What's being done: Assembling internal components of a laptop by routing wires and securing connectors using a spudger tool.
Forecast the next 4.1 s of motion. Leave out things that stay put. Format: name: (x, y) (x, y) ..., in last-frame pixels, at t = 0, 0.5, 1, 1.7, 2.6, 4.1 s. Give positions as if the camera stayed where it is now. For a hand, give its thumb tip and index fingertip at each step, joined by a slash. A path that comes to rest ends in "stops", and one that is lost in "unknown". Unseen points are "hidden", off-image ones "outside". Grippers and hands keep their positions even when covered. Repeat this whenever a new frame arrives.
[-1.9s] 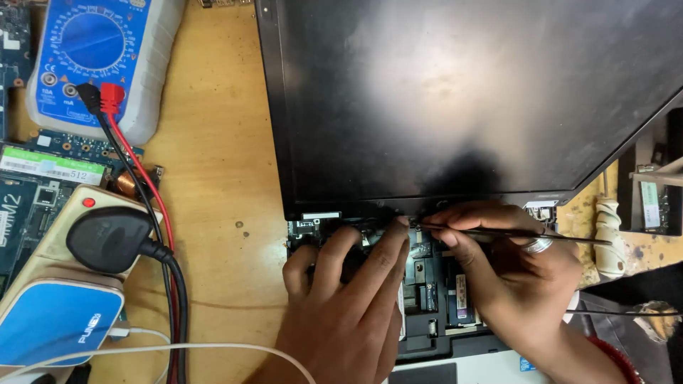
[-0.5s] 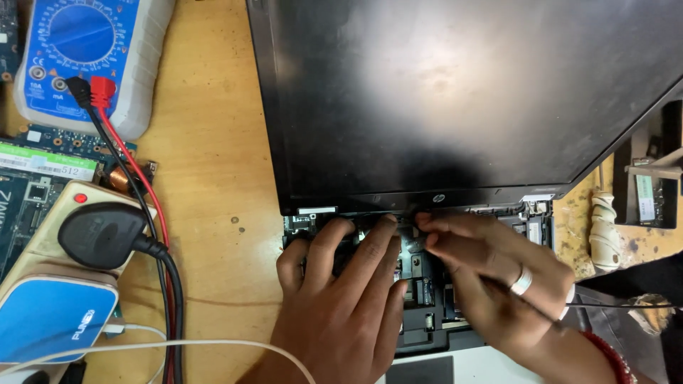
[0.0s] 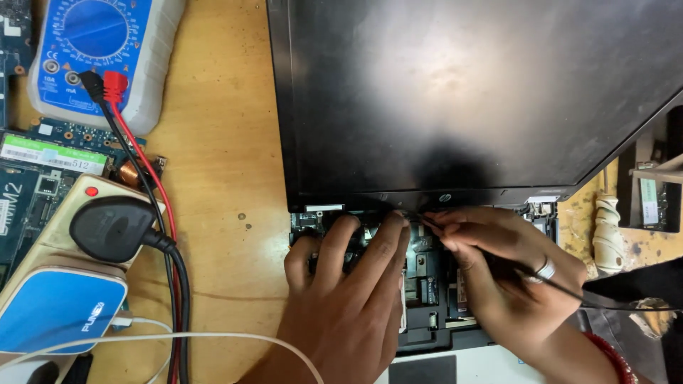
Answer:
thin black tweezers (spudger tool): (512, 265) (516, 252) (515, 246) (520, 239) (513, 254) (524, 235)
left hand: (400, 282)/(406, 230) (400, 297)/(405, 222) stops
right hand: (449, 240)/(450, 235) (446, 236)/(450, 231) (450, 230)/(454, 227) (451, 228)/(459, 225) (452, 234)/(448, 235) (459, 228)/(466, 222)

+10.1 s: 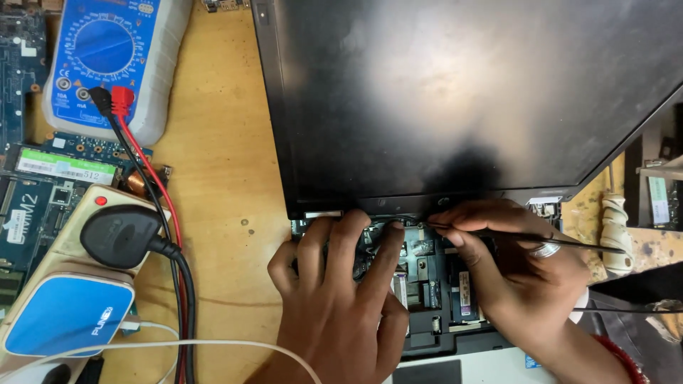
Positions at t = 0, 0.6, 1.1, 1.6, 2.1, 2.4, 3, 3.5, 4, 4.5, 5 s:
thin black tweezers (spudger tool): (519, 236) (512, 240) (507, 240) (508, 240) (509, 238) (507, 239) (506, 230) (505, 234) (505, 235) (510, 234) (512, 236)
left hand: (393, 297)/(399, 232) (392, 297)/(396, 232) (394, 300)/(403, 230) (391, 300)/(402, 231) (390, 302)/(402, 233) (393, 303)/(401, 232) (395, 309)/(402, 245) (393, 313)/(400, 245) (393, 314)/(400, 245) (395, 316)/(402, 248) (392, 306)/(402, 248)
right hand: (452, 232)/(460, 226) (443, 233)/(449, 227) (444, 229)/(444, 233) (442, 232)/(448, 228) (443, 231)/(449, 227) (440, 230)/(444, 229) (446, 222)/(442, 226) (439, 227)/(439, 227) (440, 226)/(442, 226) (447, 227)/(454, 225) (448, 229)/(456, 227)

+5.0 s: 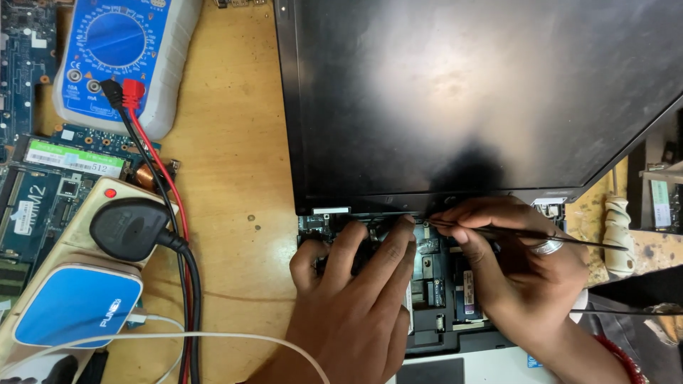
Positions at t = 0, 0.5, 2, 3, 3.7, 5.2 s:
thin black laptop wire: (406, 215) (405, 215) (412, 216) (416, 218) stops
left hand: (401, 302)/(410, 245) (400, 302)/(409, 246) (404, 300)/(417, 260) (404, 297)/(412, 249) (396, 287)/(411, 221) (401, 300)/(409, 231)

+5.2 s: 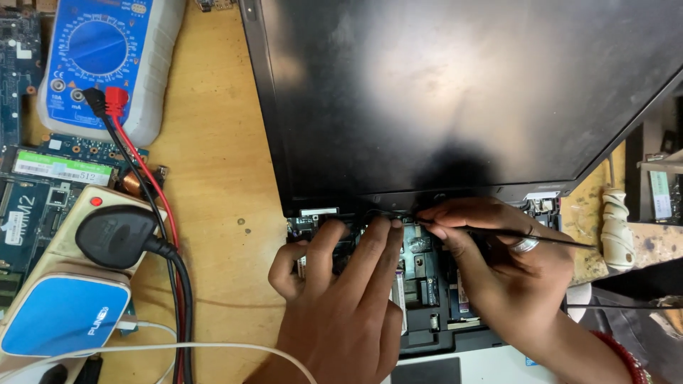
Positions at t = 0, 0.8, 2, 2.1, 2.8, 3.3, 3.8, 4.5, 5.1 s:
thin black tweezers (spudger tool): (504, 233) (505, 233) (504, 243) (504, 247) (506, 235) (519, 234) (514, 240) (517, 235) (517, 231)
left hand: (389, 299)/(396, 229) (389, 297)/(393, 226) (390, 301)/(395, 227) (390, 301)/(394, 226) (390, 297)/(393, 229) (370, 274)/(384, 231) (376, 272)/(389, 232) (385, 288)/(401, 242) (388, 288)/(404, 232)
right hand: (437, 223)/(442, 222) (441, 226)/(446, 225) (436, 230)/(442, 227) (439, 230)/(440, 228) (442, 226)/(439, 229) (453, 226)/(456, 224) (444, 231)/(450, 227) stops

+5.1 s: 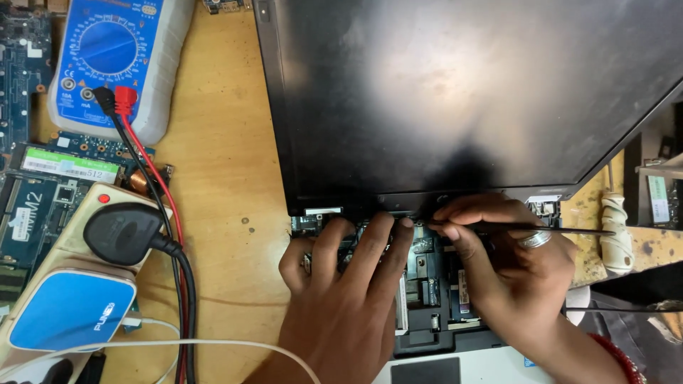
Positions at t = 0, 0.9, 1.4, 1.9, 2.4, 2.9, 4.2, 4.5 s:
left hand: (391, 282)/(406, 227) (393, 289)/(394, 221) (394, 291)/(397, 226) (394, 294)/(403, 225) stops

